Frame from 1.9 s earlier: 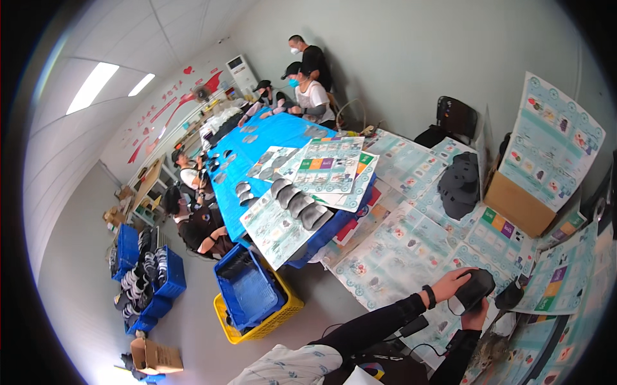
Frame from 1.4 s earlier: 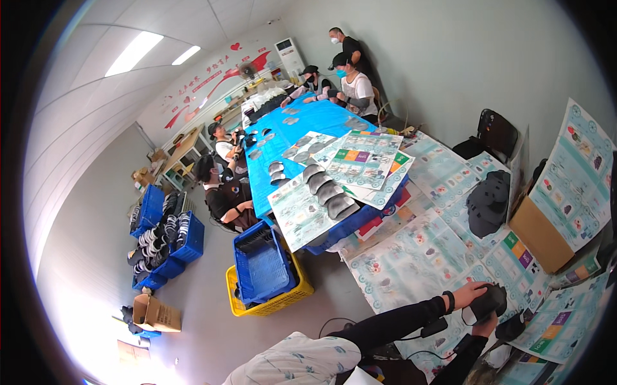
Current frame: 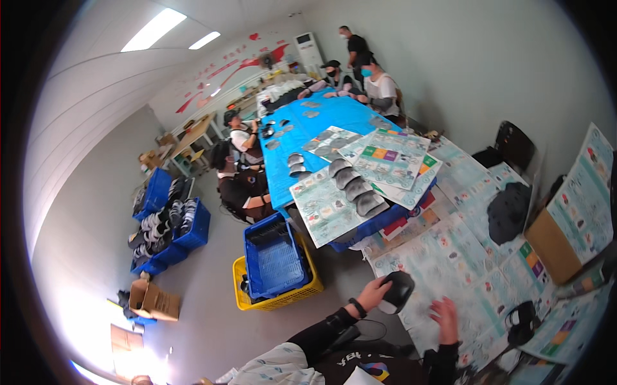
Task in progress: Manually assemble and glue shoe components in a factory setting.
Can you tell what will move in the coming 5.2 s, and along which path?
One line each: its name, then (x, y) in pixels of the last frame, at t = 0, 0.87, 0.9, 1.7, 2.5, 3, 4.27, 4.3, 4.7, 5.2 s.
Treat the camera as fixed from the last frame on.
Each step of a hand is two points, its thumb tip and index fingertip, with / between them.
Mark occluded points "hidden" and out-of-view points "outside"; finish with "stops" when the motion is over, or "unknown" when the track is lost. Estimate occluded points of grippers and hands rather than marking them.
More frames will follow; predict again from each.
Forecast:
black curved shoe heel piece: (396, 292) (364, 305) (365, 305) (399, 286) (362, 299) (398, 315) (440, 327) (439, 325) (437, 315) (436, 315)
glue spray gun: hidden (448, 382) (448, 382) (448, 382) (448, 382) (468, 370) (461, 346) (461, 341) (464, 313) (466, 305)
left hand: (390, 281)/(392, 278) (360, 298)/(373, 280) (363, 301)/(376, 288) (390, 284)/(386, 281) (361, 288)/(359, 289) (395, 308)/(395, 304) (437, 315)/(438, 313) (438, 316)/(438, 314) (434, 305)/(435, 303) (434, 306)/(434, 304)
right hand: (444, 302)/(443, 296) (372, 297)/(377, 291) (374, 298)/(380, 291) (398, 291)/(410, 282) (437, 367)/(445, 366) (448, 383)/(466, 378) (450, 355)/(453, 351) (448, 357)/(451, 353) (444, 335)/(446, 333) (449, 324)/(452, 322)

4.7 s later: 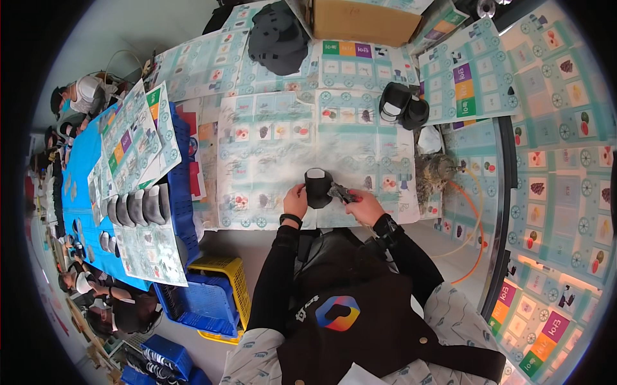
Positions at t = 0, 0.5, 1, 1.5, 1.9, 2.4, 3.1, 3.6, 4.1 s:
glue spray gun: (340, 193) (332, 184) (340, 181) (330, 192) (329, 196) (334, 195) (339, 181) (337, 183) (327, 183)
left hand: (304, 186)/(303, 182) (305, 189)/(303, 185) (310, 189)/(305, 186) (306, 189)/(301, 187) (306, 190)/(302, 187) (307, 190)/(304, 187) (315, 190)/(308, 186) (317, 190)/(310, 186) (301, 192)/(297, 187)
right hand: (348, 204)/(346, 199) (339, 192)/(339, 184) (347, 191)/(346, 186) (340, 196)/(337, 191) (339, 204)/(336, 195) (343, 206)/(339, 201) (348, 195)/(349, 190) (349, 196)/(349, 191) (329, 196)/(327, 190)

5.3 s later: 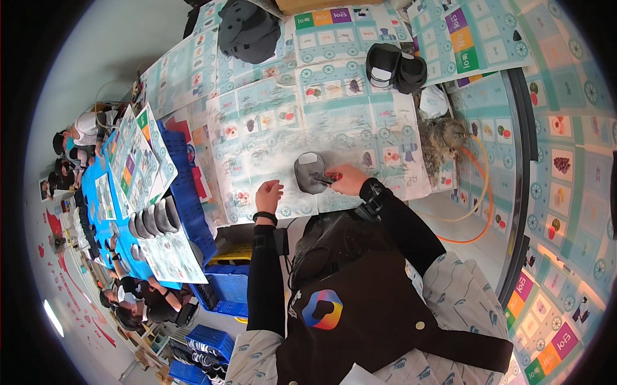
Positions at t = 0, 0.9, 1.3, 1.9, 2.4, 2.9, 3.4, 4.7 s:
black curved shoe heel piece: (310, 172) (257, 207) (154, 257) (156, 255) (149, 257) stops
glue spray gun: (325, 178) (375, 166) (330, 181) (328, 184) (345, 153) (357, 156) (359, 156) (382, 194)
left hand: (277, 181)/(278, 179) (244, 208)/(240, 203) (145, 260)/(143, 257) (144, 262)/(142, 257) (182, 281)/(178, 276) (223, 287)/(213, 279) outside outside
right hand: (333, 183)/(326, 176) (380, 180)/(372, 168) (336, 196)/(330, 182) (334, 200)/(330, 185) (351, 165)/(342, 155) (363, 169)/(354, 159) (362, 170)/(354, 161) (379, 208)/(373, 199)

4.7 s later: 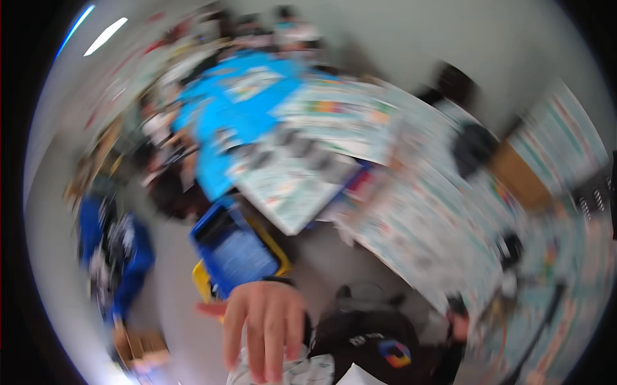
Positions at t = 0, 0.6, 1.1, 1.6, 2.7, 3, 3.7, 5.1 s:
glue spray gun: (456, 306) (457, 315) (459, 319) (466, 301) (440, 264) (441, 263) (448, 265) (447, 272)
black curved shoe heel piece: hidden (505, 242) (506, 236) (419, 255) (428, 260) (429, 260) (435, 260) (438, 259)
left hand: (194, 307)/(230, 363) (495, 236)/(490, 230) (501, 227)/(500, 224) (422, 263)/(421, 263) (419, 258)/(418, 252) (419, 259)/(418, 253) (425, 260)/(423, 254) (430, 260)/(426, 253)
right hand: (447, 313)/(446, 307) (454, 320)/(454, 320) (455, 327)/(457, 322) (465, 311)/(464, 303) (440, 272)/(439, 269) (443, 269)/(442, 267) (449, 271)/(449, 269) (447, 277)/(447, 276)

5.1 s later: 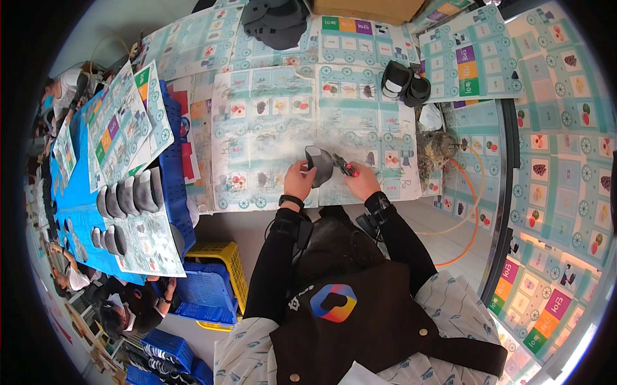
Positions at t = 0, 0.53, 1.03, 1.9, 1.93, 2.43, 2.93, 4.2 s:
glue spray gun: (343, 166) (333, 169) (320, 167) (319, 177) (320, 176) (363, 157) (394, 167) (371, 184)
black curved shoe heel piece: (319, 166) (310, 167) (306, 167) (306, 167) (306, 167) (308, 164) (298, 173) (123, 240)
left hand: (315, 167)/(306, 160) (296, 169)/(291, 163) (273, 175)/(270, 170) (271, 178)/(268, 174) (272, 176)/(270, 172) (297, 161)/(295, 165) (285, 164)/(281, 164) (146, 192)/(143, 185)
right hand: (348, 173)/(348, 169) (336, 182)/(329, 175) (325, 171)/(321, 163) (326, 179)/(320, 171) (328, 178)/(321, 170) (367, 172)/(360, 161) (396, 180)/(389, 168) (370, 196)/(370, 187)

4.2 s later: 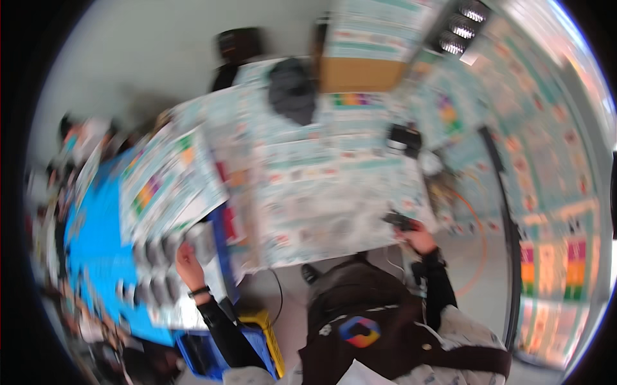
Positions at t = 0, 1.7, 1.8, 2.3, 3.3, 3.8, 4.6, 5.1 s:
glue spray gun: (399, 222) (407, 217) (404, 220) (403, 223) (359, 214) (366, 216) (365, 224) (364, 233)
black curved shoe heel piece: (398, 139) (398, 139) (398, 139) (361, 226) (347, 225) stops
left hand: (192, 245)/(190, 239) (349, 265)/(346, 257) (332, 298)/(331, 299) (359, 230)/(348, 229) (336, 227)/(332, 223) stops
right hand: (400, 231)/(398, 225) (412, 226)/(407, 222) (405, 229)/(402, 225) (406, 232)/(403, 224) (365, 221)/(362, 217) (371, 221)/(370, 213) (369, 227)/(366, 222) (370, 239)/(365, 238)

